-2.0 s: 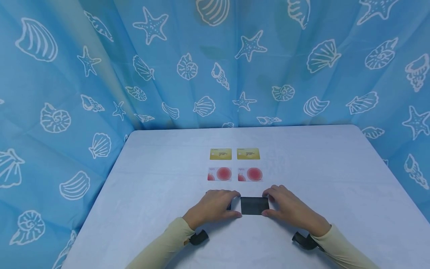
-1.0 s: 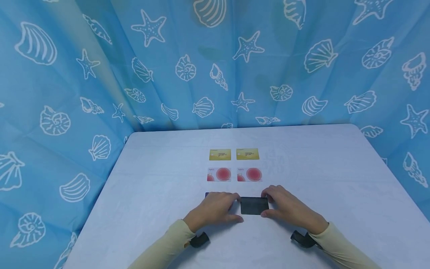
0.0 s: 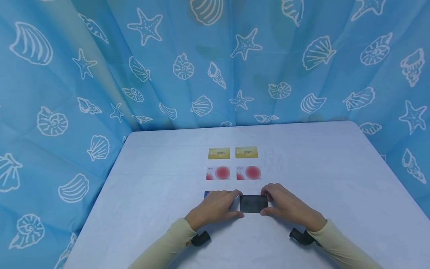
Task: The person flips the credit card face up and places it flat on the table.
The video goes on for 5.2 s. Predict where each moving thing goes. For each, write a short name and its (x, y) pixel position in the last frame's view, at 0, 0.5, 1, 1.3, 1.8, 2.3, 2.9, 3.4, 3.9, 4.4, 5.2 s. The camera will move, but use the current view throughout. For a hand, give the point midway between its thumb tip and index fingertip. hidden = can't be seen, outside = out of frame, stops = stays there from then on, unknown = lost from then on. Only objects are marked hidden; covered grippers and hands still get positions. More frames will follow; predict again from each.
black credit card: (254, 204) (254, 204) (254, 204) (254, 204) (253, 203) (254, 203) (253, 201) (254, 198) (254, 195) (253, 192) (252, 191)
left hand: (245, 203) (245, 203) (245, 202) (245, 201) (244, 201) (244, 201) (244, 201) (244, 197) (246, 191) (253, 191) (256, 191)
right hand: (262, 202) (262, 202) (262, 201) (263, 201) (263, 201) (264, 201) (264, 200) (263, 197) (262, 193) (259, 190) (258, 191)

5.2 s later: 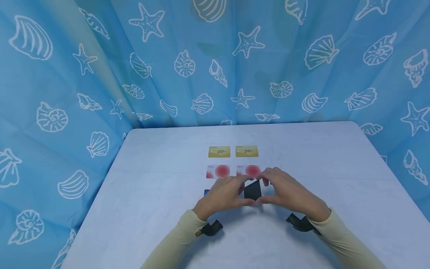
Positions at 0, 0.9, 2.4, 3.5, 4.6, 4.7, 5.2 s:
left hand: (256, 190) (258, 189) (254, 187) (255, 187) (251, 180) stops

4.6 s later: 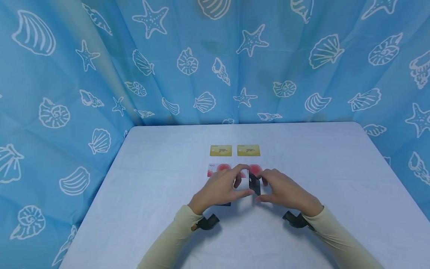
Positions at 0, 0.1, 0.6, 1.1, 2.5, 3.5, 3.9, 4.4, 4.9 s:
black credit card: (255, 184) (255, 184) (255, 182) (255, 183) (254, 185) (253, 188) (253, 190) (251, 193) (251, 194)
left hand: (253, 179) (253, 179) (251, 179) (250, 179) (246, 182) (246, 186) (244, 189) (243, 192) (242, 193)

